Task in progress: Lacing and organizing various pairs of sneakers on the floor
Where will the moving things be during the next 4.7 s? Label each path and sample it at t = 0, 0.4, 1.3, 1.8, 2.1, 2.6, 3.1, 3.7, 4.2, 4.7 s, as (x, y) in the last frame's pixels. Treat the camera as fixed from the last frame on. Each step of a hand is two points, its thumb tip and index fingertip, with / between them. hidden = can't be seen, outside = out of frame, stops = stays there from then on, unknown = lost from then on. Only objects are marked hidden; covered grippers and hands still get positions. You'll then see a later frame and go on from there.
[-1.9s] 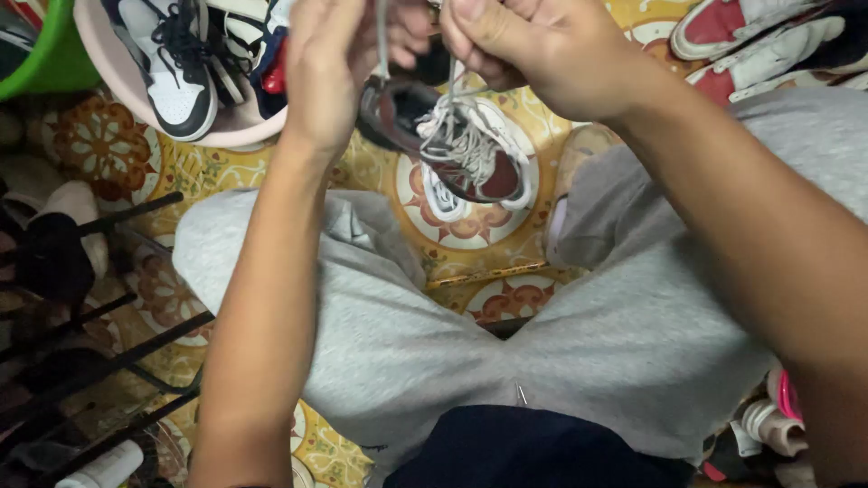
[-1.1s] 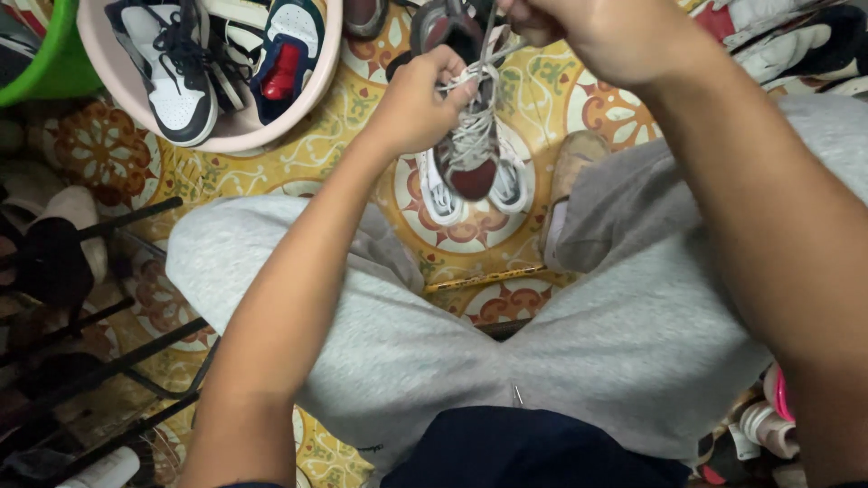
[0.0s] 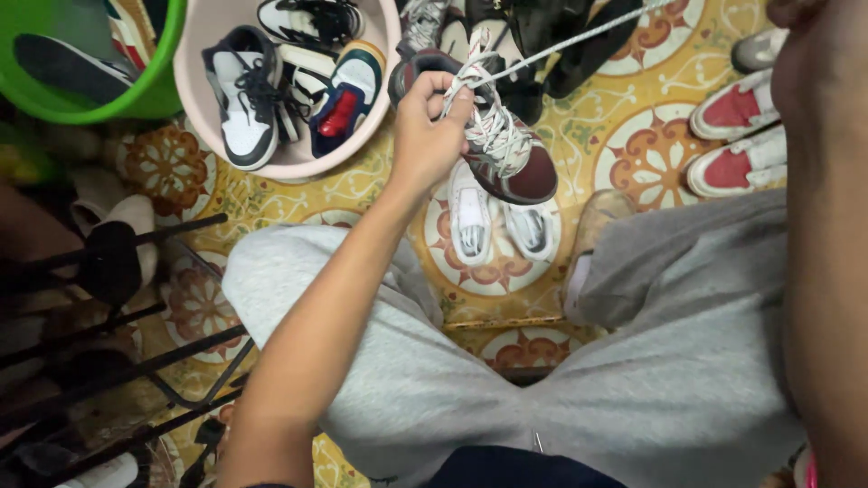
maroon and gray sneaker: (486, 131) (477, 120) (490, 132) (481, 131) (480, 125) (470, 121) (468, 124) (465, 118) (466, 89) (467, 100)
left hand: (466, 95)/(464, 91) (452, 85)/(452, 79) (418, 81)/(439, 76) (375, 80)/(400, 59) (349, 82)/(362, 80) (334, 82)/(370, 55) (342, 82)/(360, 69) (364, 65)/(384, 62) (401, 68)/(412, 58) (418, 72)/(432, 55)
right hand: outside outside (525, 122)/(525, 87) (518, 152)/(514, 130) (531, 141)/(532, 126) (570, 110)/(573, 97) (537, 141)/(536, 132) (527, 152)/(528, 141) stops

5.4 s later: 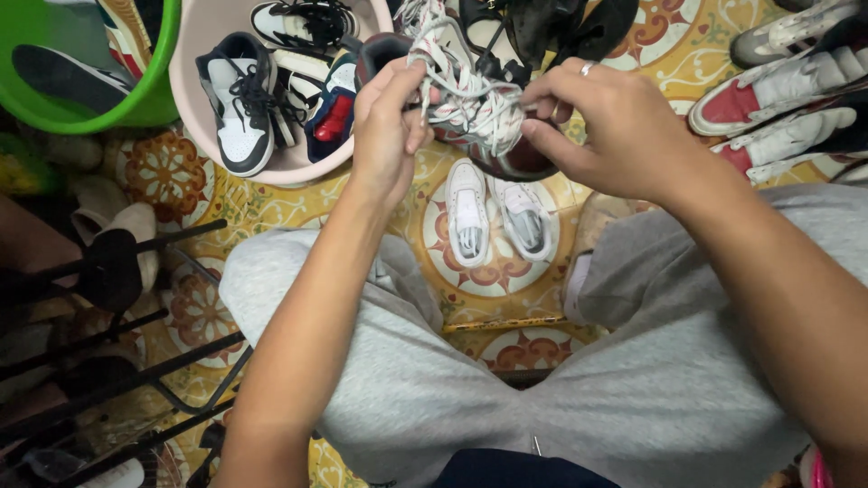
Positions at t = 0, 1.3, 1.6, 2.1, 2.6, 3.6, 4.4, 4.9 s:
maroon and gray sneaker: (468, 108) (468, 123) (464, 120) (466, 128) (458, 136) (440, 123) (465, 141) (466, 126)
left hand: (413, 68)/(429, 66) (440, 95)/(440, 81) (429, 91)/(433, 79) (413, 88)/(427, 96) (407, 84)/(422, 95) (389, 80)/(373, 122) (358, 82)/(375, 122) (307, 53)/(347, 108)
right hand: (531, 125)/(529, 102) (526, 158)/(522, 144) (526, 161)/(522, 145) (524, 166)/(527, 147) (526, 168)/(520, 146) (548, 130)/(544, 107) (524, 130)/(507, 82) (514, 154)/(503, 135)

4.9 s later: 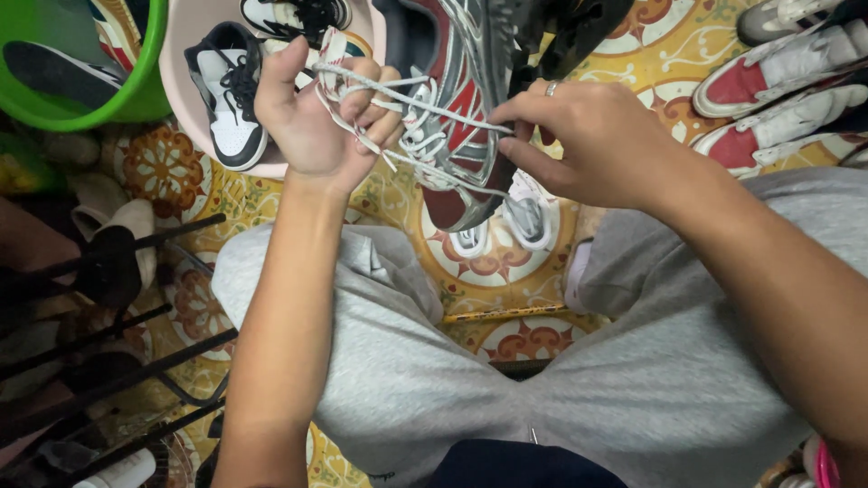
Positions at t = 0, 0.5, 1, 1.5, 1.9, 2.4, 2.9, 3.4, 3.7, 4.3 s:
maroon and gray sneaker: (458, 115) (446, 111) (411, 142) (422, 152) (425, 115) (428, 123) (410, 62) (434, 39) (450, 61) (450, 72)
left hand: (291, 44)/(336, 101) (308, 37)/(356, 73) (400, 84)/(389, 99) (379, 76)/(385, 99) (392, 101)/(403, 106) (383, 110)/(394, 103) (364, 56)/(369, 46) (422, 39)/(436, 35) (440, 74)/(445, 86) (394, 127)/(385, 120)
right hand: (510, 143)/(498, 123) (511, 151)/(499, 126) (512, 156)/(502, 132) (502, 170)/(487, 145) (466, 226)/(465, 210) (445, 291)/(437, 271) (422, 268)/(422, 269) (432, 274)/(432, 270) (450, 279)/(444, 271) (370, 335)/(373, 316)

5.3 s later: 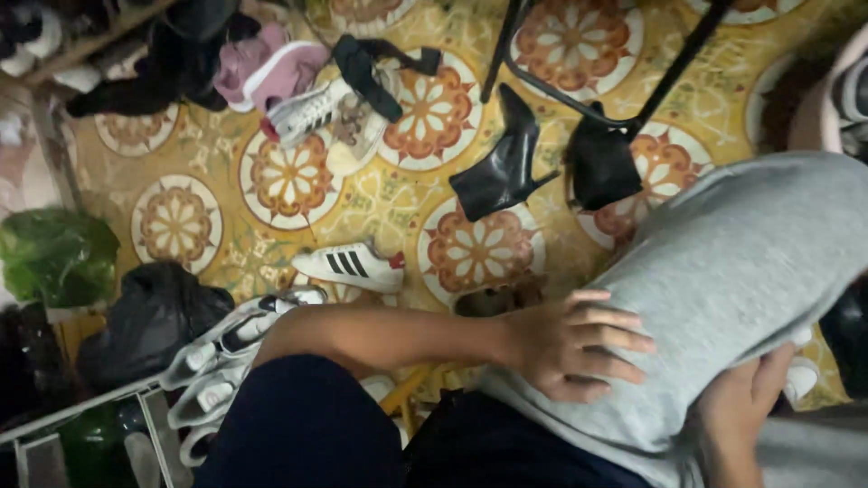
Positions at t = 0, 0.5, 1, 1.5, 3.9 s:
left hand: (608, 388)/(641, 379) (596, 355)/(610, 346) (573, 368)/(585, 361) (569, 309)/(578, 293) unknown
right hand: (731, 338)/(739, 332) (689, 329)/(722, 311) (710, 381)/(730, 346) (709, 418)/(751, 378) outside

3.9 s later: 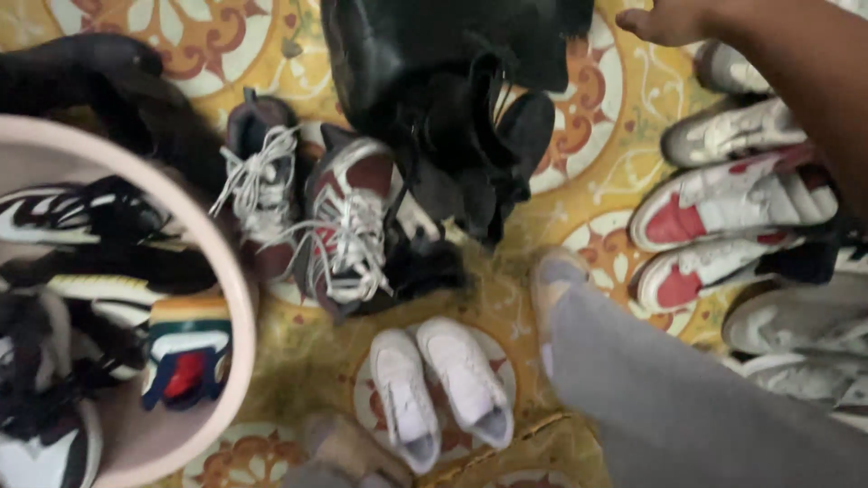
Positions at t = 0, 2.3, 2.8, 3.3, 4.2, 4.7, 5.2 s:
clear plastic bag: hidden (642, 94) (610, 102) (725, 98) outside hidden hidden
blue and cream canvas sneaker: hidden (618, 70) (585, 79) (694, 122) outside outside outside
blue and cream canvas sneaker: hidden (681, 68) (644, 70) (777, 52) outside hidden hidden
right hand: (621, 13)/(650, 9) (618, 116)/(640, 124) (610, 89)/(628, 85) (765, 150)/(775, 147) outside unknown

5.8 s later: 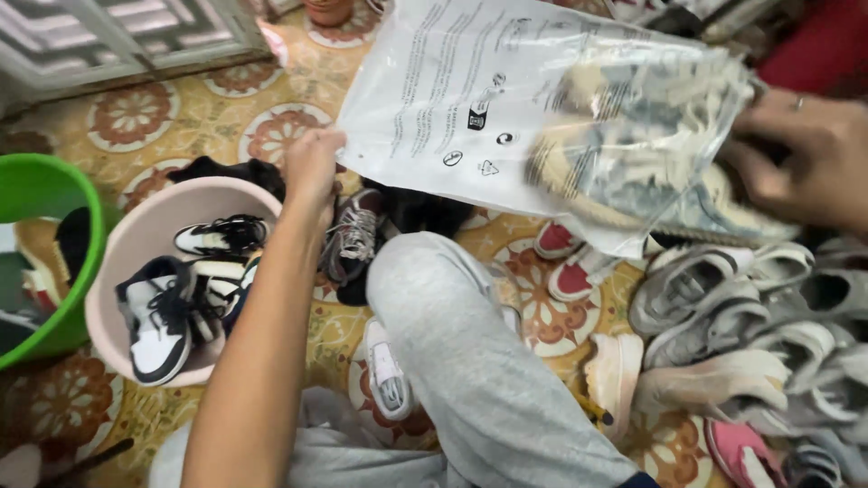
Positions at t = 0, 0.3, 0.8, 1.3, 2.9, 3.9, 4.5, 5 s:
clear plastic bag: (536, 122) (465, 139) (488, 87) (724, 32) (808, 154) hidden hidden hidden
blue and cream canvas sneaker: (644, 183) (715, 314) (596, 307) (567, 302) (557, 310) stops
blue and cream canvas sneaker: (658, 102) (747, 248) (633, 285) (607, 288) (595, 315) (595, 315) (575, 306) (631, 157)
left hand: (338, 138)/(343, 140) (324, 111)/(328, 105) (452, 45)/(449, 45) (725, 41)/(729, 22) (534, 173)/(555, 150) (560, 212)/(557, 201) (575, 214)/(578, 209) (538, 226)/(545, 215)
right hand: (728, 148)/(727, 135) (784, 306)/(785, 291) (635, 317)/(632, 311) (593, 309)/(597, 311) outside unknown

